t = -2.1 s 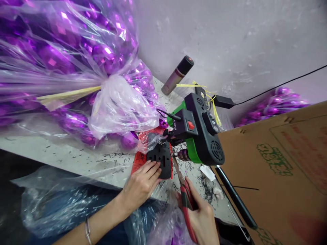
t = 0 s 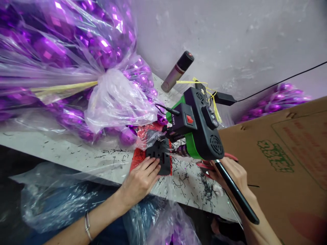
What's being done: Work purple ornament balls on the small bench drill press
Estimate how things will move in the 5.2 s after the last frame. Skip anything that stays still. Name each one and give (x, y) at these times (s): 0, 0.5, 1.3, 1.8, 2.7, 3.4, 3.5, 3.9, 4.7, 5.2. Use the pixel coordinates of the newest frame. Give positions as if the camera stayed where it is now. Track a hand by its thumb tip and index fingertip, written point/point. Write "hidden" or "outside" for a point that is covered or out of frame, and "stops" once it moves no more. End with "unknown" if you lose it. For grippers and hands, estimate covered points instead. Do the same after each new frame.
red-handled scissors: (199, 163) (194, 188) (193, 185) (194, 174) (193, 177) (187, 171) (187, 171) (188, 171) (189, 169) (190, 175)
right hand: (208, 164)/(205, 156) (183, 194)/(182, 176) (185, 187)/(185, 170) (203, 183)/(204, 163) (198, 182)/(199, 161) (196, 182)/(194, 155) (197, 182)/(195, 156) (187, 174)/(190, 155) (195, 177)/(198, 154) (191, 179)/(193, 156)

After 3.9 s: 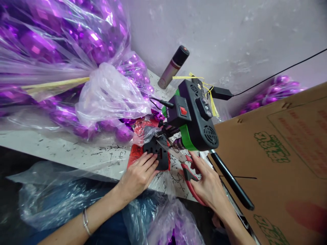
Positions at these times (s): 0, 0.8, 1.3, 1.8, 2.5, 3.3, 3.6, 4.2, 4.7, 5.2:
red-handled scissors: (185, 165) (186, 163) (187, 169) (189, 173) (187, 169) (186, 168) (189, 175) (179, 163) (182, 165) (184, 167)
right hand: (184, 168)/(187, 149) (192, 170)/(195, 147) (188, 173)/(190, 150) (178, 176)/(182, 156) (180, 175)/(186, 154) (180, 172)/(186, 151) (176, 179)/(178, 158) (185, 172)/(187, 149) (189, 175)/(189, 149) (182, 172)/(184, 152)

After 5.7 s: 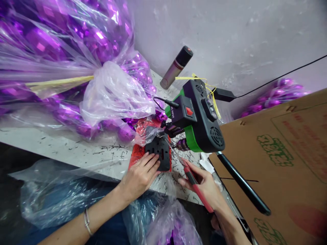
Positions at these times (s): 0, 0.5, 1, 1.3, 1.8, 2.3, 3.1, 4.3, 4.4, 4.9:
red-handled scissors: (189, 174) (188, 169) (192, 170) (191, 169) (191, 171) (188, 168) (188, 167) (186, 163) stops
right hand: (179, 179)/(179, 158) (192, 176)/(193, 154) (193, 177)/(193, 154) (198, 177)/(196, 153) (192, 175)/(192, 155) (186, 174)/(187, 154) (188, 170)/(190, 152) (194, 173)/(190, 150) (193, 174)/(189, 150) (189, 170)/(190, 150)

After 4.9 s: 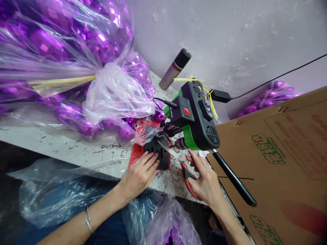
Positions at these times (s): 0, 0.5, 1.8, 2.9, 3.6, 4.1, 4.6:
red-handled scissors: (184, 163) (186, 169) (185, 163) (190, 165) (187, 164) (185, 161) (191, 167)
right hand: (187, 168)/(188, 149) (179, 173)/(181, 155) (185, 166)/(187, 148) (181, 171)/(179, 152) (181, 171)/(181, 152) (193, 171)/(191, 147) (182, 175)/(178, 156)

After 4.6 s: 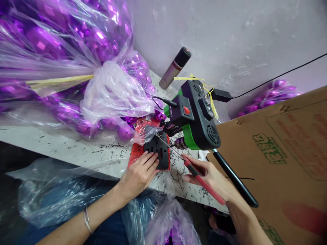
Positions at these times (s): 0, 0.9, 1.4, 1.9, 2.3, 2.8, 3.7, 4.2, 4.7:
red-handled scissors: (191, 167) (191, 167) (188, 165) (188, 160) (184, 161) (184, 160) (185, 157) stops
right hand: (181, 175)/(178, 155) (182, 176)/(180, 156) (184, 170)/(184, 151) (197, 171)/(197, 148) (187, 169)/(187, 148) (187, 169)/(186, 150) (186, 163)/(186, 151) (182, 164)/(181, 155) (190, 166)/(189, 150)

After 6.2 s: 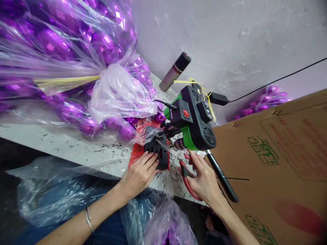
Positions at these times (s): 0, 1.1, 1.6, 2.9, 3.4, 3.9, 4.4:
right hand: (183, 168)/(185, 149) (186, 162)/(182, 151) (188, 158)/(185, 145) (180, 160)/(179, 154) (182, 162)/(180, 150) (180, 169)/(178, 151) (179, 169)/(180, 150)

